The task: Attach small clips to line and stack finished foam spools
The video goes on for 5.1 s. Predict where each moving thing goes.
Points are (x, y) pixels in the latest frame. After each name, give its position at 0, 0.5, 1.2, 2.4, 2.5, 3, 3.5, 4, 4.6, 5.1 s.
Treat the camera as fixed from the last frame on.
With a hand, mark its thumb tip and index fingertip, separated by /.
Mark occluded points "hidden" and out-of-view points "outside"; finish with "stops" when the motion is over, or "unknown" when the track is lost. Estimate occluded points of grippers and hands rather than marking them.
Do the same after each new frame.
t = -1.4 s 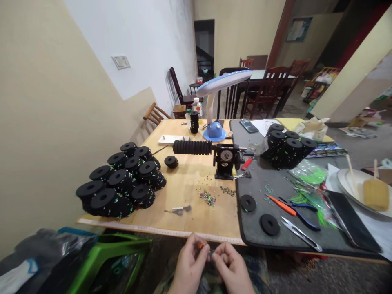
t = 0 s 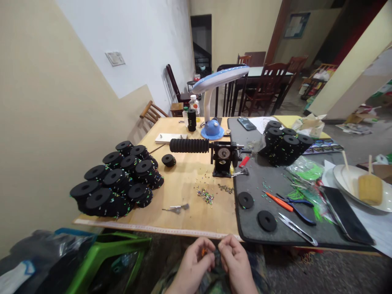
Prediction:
orange-tinted bunch of wire-threaded line stoppers: (203, 252) (205, 253) (203, 252) (203, 250) (203, 249) (200, 251) (183, 237) (165, 231) (173, 236) (195, 234)
left hand: (215, 256)/(214, 252) (213, 257)/(212, 257) (215, 250)/(212, 258) (216, 252)/(214, 256) (216, 251)/(214, 256) (213, 246)/(212, 256) (196, 236)/(196, 243) (181, 227)/(180, 230) (189, 230)/(189, 237) (211, 233)/(210, 229)
right hand: (220, 241)/(221, 251) (219, 242)/(222, 252) (216, 243)/(221, 253) (215, 243)/(221, 252) (215, 243)/(220, 252) (213, 246)/(215, 254) (218, 240)/(217, 249) (233, 228)/(231, 233) (195, 236)/(197, 241) (214, 224)/(215, 229)

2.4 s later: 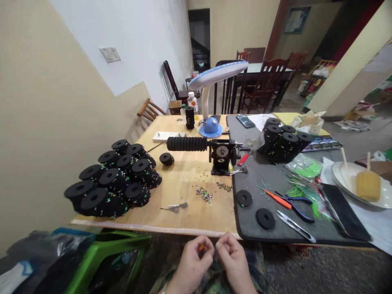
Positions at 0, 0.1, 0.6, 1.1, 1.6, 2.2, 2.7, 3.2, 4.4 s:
orange-tinted bunch of wire-threaded line stoppers: (202, 248) (201, 247) (198, 250) (180, 237) (162, 231) (169, 236) (193, 233) (202, 238) hidden
left hand: (214, 250)/(212, 254) (214, 250)/(212, 254) (212, 244)/(211, 254) (194, 235)/(194, 242) (178, 226)/(178, 229) (186, 230)/(187, 236) (209, 232)/(208, 227) (219, 236)/(217, 244) (184, 190)/(188, 190)
right hand: (214, 242)/(219, 250) (213, 242)/(219, 250) (211, 245)/(214, 252) (217, 239)/(215, 248) (232, 226)/(229, 231) (193, 235)/(195, 240) (212, 223)/(213, 228) (219, 217)/(220, 221) (232, 223)/(233, 230)

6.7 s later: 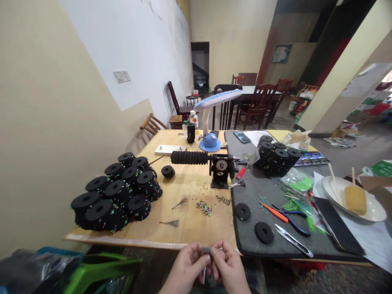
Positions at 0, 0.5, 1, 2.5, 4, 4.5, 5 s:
grey wire bunch with white stem: (206, 255) (206, 254) (200, 252) (201, 255) (201, 260) (197, 255) (193, 243)
left hand: (213, 253)/(208, 259) (213, 252)/(209, 257) (211, 252)/(208, 258) (211, 253)/(208, 261) (210, 265)/(210, 267) (209, 254)/(210, 260) (201, 238)/(203, 243)
right hand: (212, 246)/(212, 254) (213, 246)/(212, 254) (213, 248)/(213, 259) (211, 250)/(211, 261) (216, 244)/(215, 253) (210, 250)/(212, 257) (210, 262)/(215, 269)

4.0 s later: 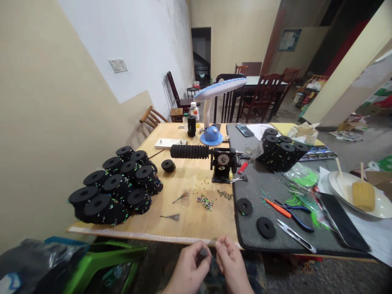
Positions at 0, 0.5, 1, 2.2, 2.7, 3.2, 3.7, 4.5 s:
grey wire bunch with white stem: (202, 254) (198, 249) (194, 237) (194, 238) (194, 243) (194, 231) (194, 217) (191, 218)
left hand: (211, 259)/(211, 262) (210, 249)/(211, 254) (202, 234)/(204, 238) (211, 240)/(206, 247) (205, 242)/(204, 254) (196, 234)/(198, 238) (188, 221)/(195, 211) (166, 220)/(175, 217)
right hand: (217, 239)/(216, 248) (211, 245)/(213, 251) (211, 256)/(216, 263) (213, 259)/(215, 266) (209, 240)/(206, 225) (206, 240)/(213, 249) (220, 235)/(221, 242) (221, 240)/(221, 248)

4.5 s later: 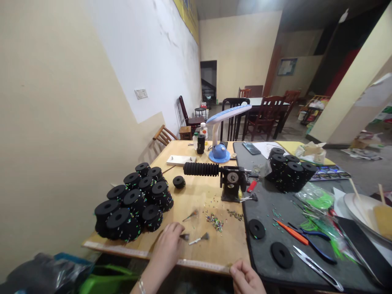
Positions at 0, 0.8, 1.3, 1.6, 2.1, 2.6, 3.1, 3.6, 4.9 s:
left hand: (176, 240)/(185, 236) (190, 222)/(195, 223) (189, 215)/(195, 210) (189, 216)/(194, 214) (191, 213)/(195, 210) (216, 230)/(221, 234) (219, 228)/(223, 234) (217, 223)/(220, 226) (223, 265)/(217, 252)

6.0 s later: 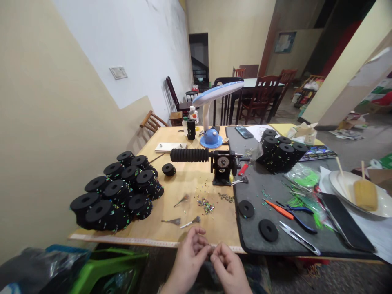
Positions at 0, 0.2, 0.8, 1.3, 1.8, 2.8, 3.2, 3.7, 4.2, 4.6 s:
grey wire bunch with white stem: (193, 221) (193, 221) (193, 221) (193, 221) (193, 221) (193, 221) (193, 221) (193, 221) (200, 224) (206, 246)
left hand: (211, 246)/(205, 234) (211, 247)/(205, 234) (210, 247)/(206, 233) (205, 249)/(210, 232) (214, 242)/(211, 246) (179, 222)/(178, 233) (198, 242)/(198, 253) (196, 229)/(199, 231) (200, 227)/(204, 225) (211, 243)/(209, 249)
right hand: (209, 254)/(215, 264) (209, 253)/(215, 264) (212, 249)/(214, 261) (211, 246)/(212, 255) (213, 248)/(212, 255) (236, 230)/(231, 233) (215, 248)/(209, 237) (205, 243)/(211, 252) (221, 235)/(220, 243) (214, 242)/(214, 251)

